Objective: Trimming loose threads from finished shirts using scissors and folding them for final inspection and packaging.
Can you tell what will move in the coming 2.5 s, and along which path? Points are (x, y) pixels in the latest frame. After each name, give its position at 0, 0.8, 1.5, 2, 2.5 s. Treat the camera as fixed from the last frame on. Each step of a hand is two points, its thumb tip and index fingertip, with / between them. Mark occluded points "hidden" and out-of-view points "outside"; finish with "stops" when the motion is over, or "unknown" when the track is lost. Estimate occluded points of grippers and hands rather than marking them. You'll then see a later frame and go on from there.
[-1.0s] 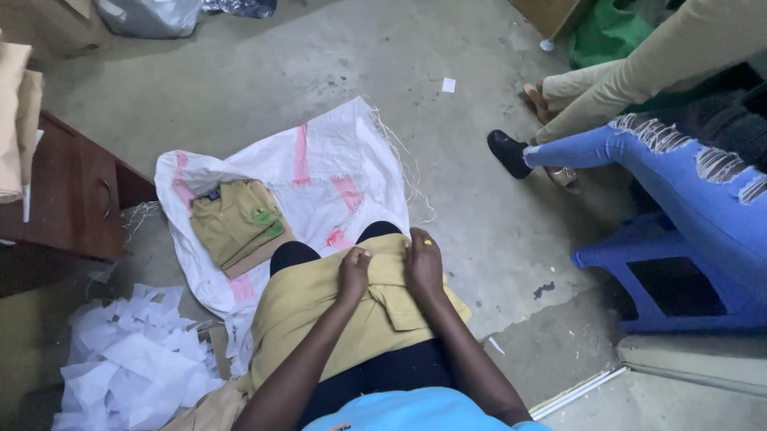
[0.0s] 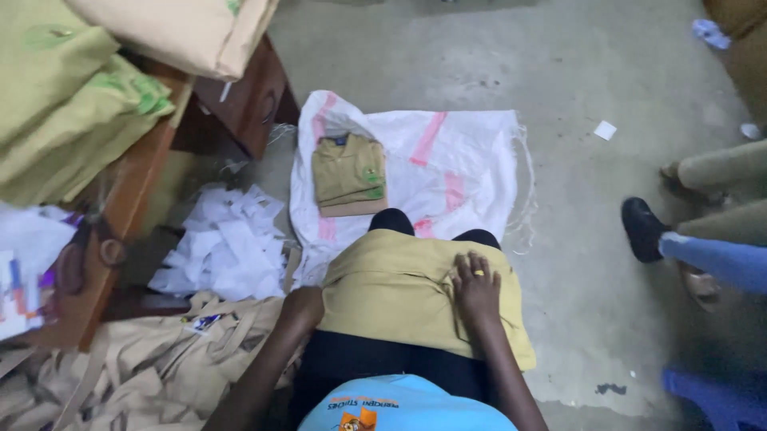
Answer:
khaki polo shirt: (413, 297) (377, 283) (409, 294) (416, 296) (428, 288)
left hand: (320, 298)/(321, 296) (324, 279)/(333, 252) (397, 259)/(405, 228) (338, 268)/(344, 263) (373, 245)/(377, 221)
right hand: (450, 273)/(458, 254) (359, 270)/(363, 247) (413, 268)/(399, 264) (401, 288)/(408, 266) (389, 295)/(399, 261)

